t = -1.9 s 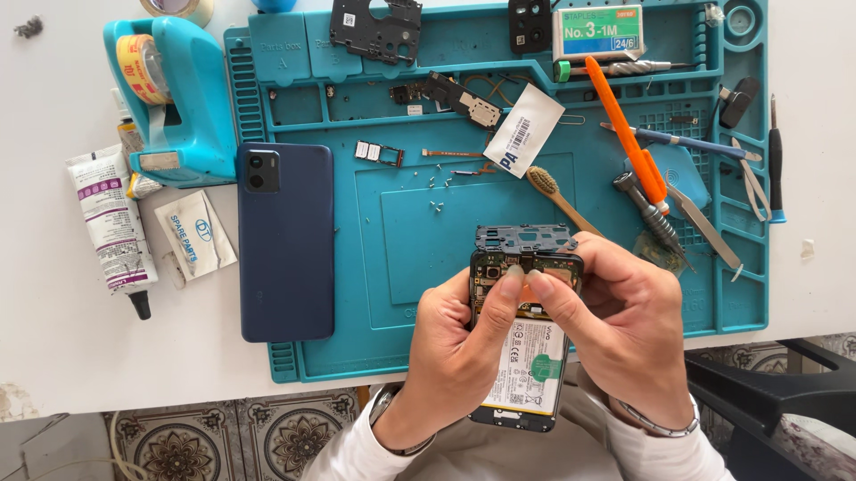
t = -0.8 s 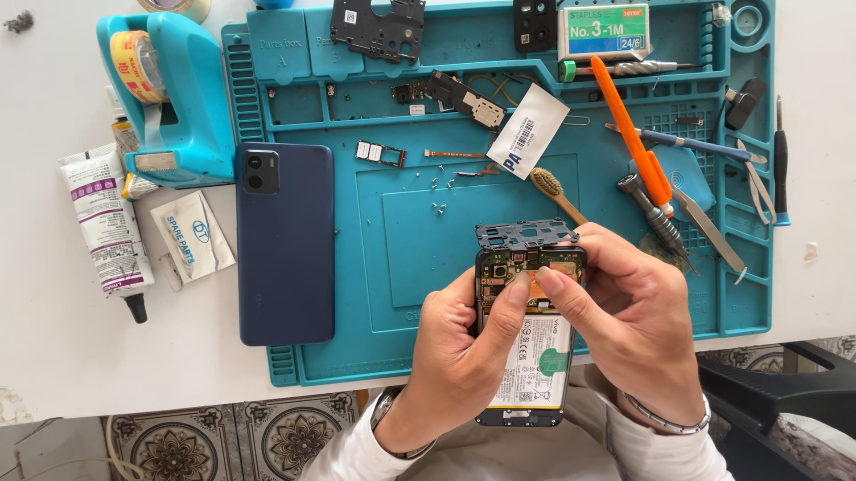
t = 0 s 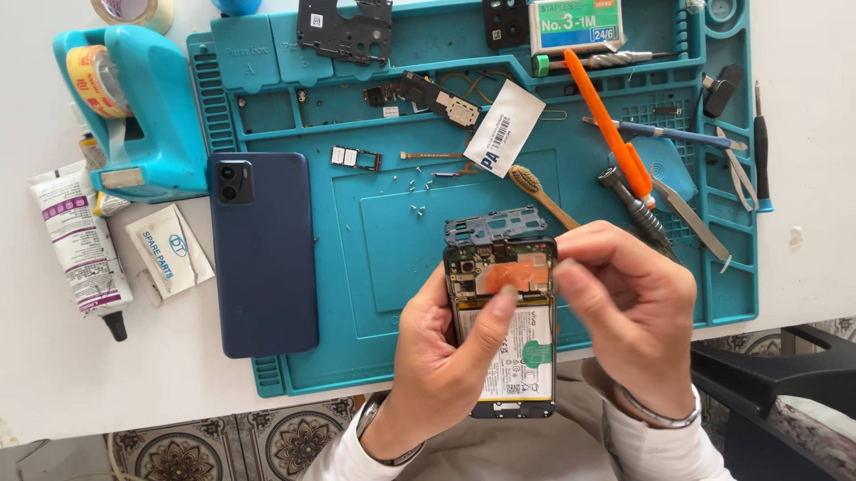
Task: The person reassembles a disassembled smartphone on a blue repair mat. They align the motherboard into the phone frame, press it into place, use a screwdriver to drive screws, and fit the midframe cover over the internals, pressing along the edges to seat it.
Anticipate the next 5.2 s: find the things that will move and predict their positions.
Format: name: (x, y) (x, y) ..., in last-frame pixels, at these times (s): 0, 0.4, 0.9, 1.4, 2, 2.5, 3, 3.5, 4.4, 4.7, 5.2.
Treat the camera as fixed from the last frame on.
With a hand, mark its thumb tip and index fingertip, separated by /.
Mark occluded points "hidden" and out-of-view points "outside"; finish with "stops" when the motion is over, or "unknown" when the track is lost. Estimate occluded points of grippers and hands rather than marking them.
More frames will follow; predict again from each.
opened smartphone with exposed battery: (506, 327) (505, 325) (504, 325) (506, 323) (502, 316) (498, 291) (456, 281) (410, 271) (365, 309) (397, 302) (418, 297)
blue metal pry tool: (665, 134) (665, 134) (665, 134) (665, 134) (665, 134) (665, 134) (665, 134) (665, 134) (676, 129) (838, 97) (539, 351)
phone motherboard with copper patch: (500, 274) (503, 275) (501, 273) (501, 268) (494, 259) (473, 237) (403, 223) (344, 240) (292, 327) (328, 310) (358, 299)
left hand: (506, 301)/(512, 265) (518, 303)/(515, 268) (515, 304)/(512, 269) (519, 306)/(516, 265) (522, 309)/(506, 252) (482, 356)/(463, 224) (443, 301)/(410, 214) (361, 322)/(347, 212) (227, 443)/(300, 245) (254, 394)/(335, 237) (264, 362)/(366, 229)
right hand: (565, 269)/(553, 251) (560, 264)/(558, 256) (563, 259)/(557, 252) (564, 252)/(555, 245) (538, 292)/(534, 263) (487, 346)/(513, 237) (557, 281)/(562, 219) (678, 232)/(687, 203) (666, 135)/(672, 119) (804, 118)/(818, 122) (500, 332)/(543, 309)

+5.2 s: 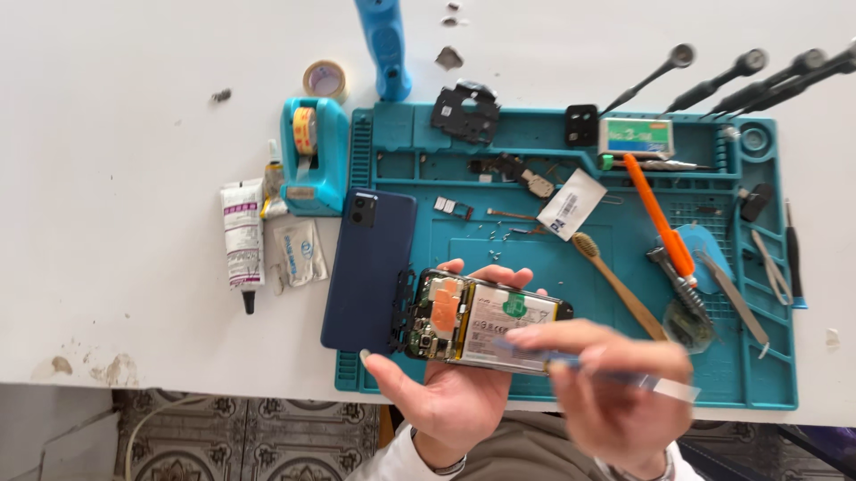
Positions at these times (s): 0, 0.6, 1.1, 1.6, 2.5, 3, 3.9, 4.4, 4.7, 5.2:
opened smartphone with exposed battery: (488, 322) (490, 324) (489, 323) (486, 322) (489, 321) (500, 323) stops
blue metal pry tool: (595, 370) (534, 411) (465, 433) (471, 431) (608, 269) (602, 274) stops
phone motherboard with copper patch: (439, 315) (445, 319) (441, 318) (439, 317) (441, 314) (457, 315) (473, 323) (475, 323) (461, 319) (461, 319)
left hand: (356, 352)/(454, 261) (363, 343)/(461, 267) (371, 345)/(449, 269) (368, 350)/(447, 271) (402, 336)/(453, 263) (430, 341)/(480, 285) (409, 340)/(476, 293) (407, 339)/(464, 284) (412, 339)/(468, 286) (411, 339)/(471, 283)
right hand: (556, 362)/(598, 344) (507, 406)/(528, 380) (476, 449)/(464, 389) (479, 449)/(470, 391) (609, 278)/(616, 254) (456, 375)/(456, 269) (469, 366)/(477, 273) (459, 360)/(480, 270) (451, 371)/(463, 275) (461, 354)/(464, 272)

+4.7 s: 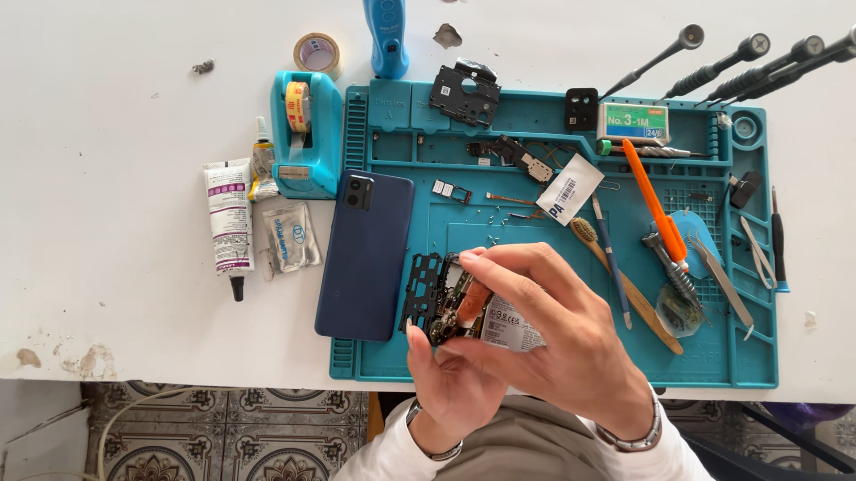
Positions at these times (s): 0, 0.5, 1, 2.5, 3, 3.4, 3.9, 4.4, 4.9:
opened smartphone with exposed battery: (503, 313) (501, 312) (497, 314) (517, 363) (522, 367) stops
phone motherboard with copper patch: (463, 303) (462, 304) (458, 302) (504, 306) (510, 308) (513, 307) (513, 309) (514, 309) (518, 314)
left hand: (407, 326)/(463, 272) (407, 325)/(468, 269) (413, 328)/(474, 266) (411, 306)/(542, 292) (419, 304)/(551, 290) (437, 296)/(558, 288) (437, 295)/(553, 292) (435, 298)/(556, 294) (471, 306)/(552, 305)
right hand: (451, 357)/(466, 258) (461, 340)/(466, 256) (456, 346)/(470, 255) (551, 297)/(546, 274) (553, 304)/(549, 270) (554, 295)/(549, 272) (557, 293)/(550, 275) (554, 286)/(547, 276) (549, 296)/(554, 284)

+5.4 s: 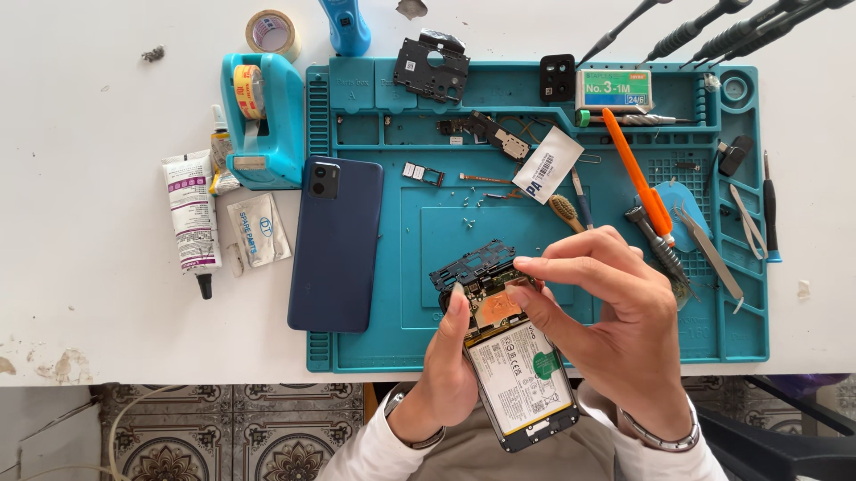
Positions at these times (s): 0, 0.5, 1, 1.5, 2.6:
opened smartphone with exposed battery: (510, 357) (509, 358) (511, 359) (515, 364) (521, 372)
phone motherboard with copper patch: (492, 303) (493, 307) (494, 311) (500, 309) (518, 317)
left hand: (461, 315)/(498, 279) (457, 296)/(524, 284) (438, 298)/(523, 288) (453, 296)/(542, 288) (446, 298)/(548, 290)
right hand: (515, 296)/(522, 262) (510, 304)/(513, 244) (518, 306)/(514, 278) (515, 306)/(518, 249) (500, 322)/(498, 284)

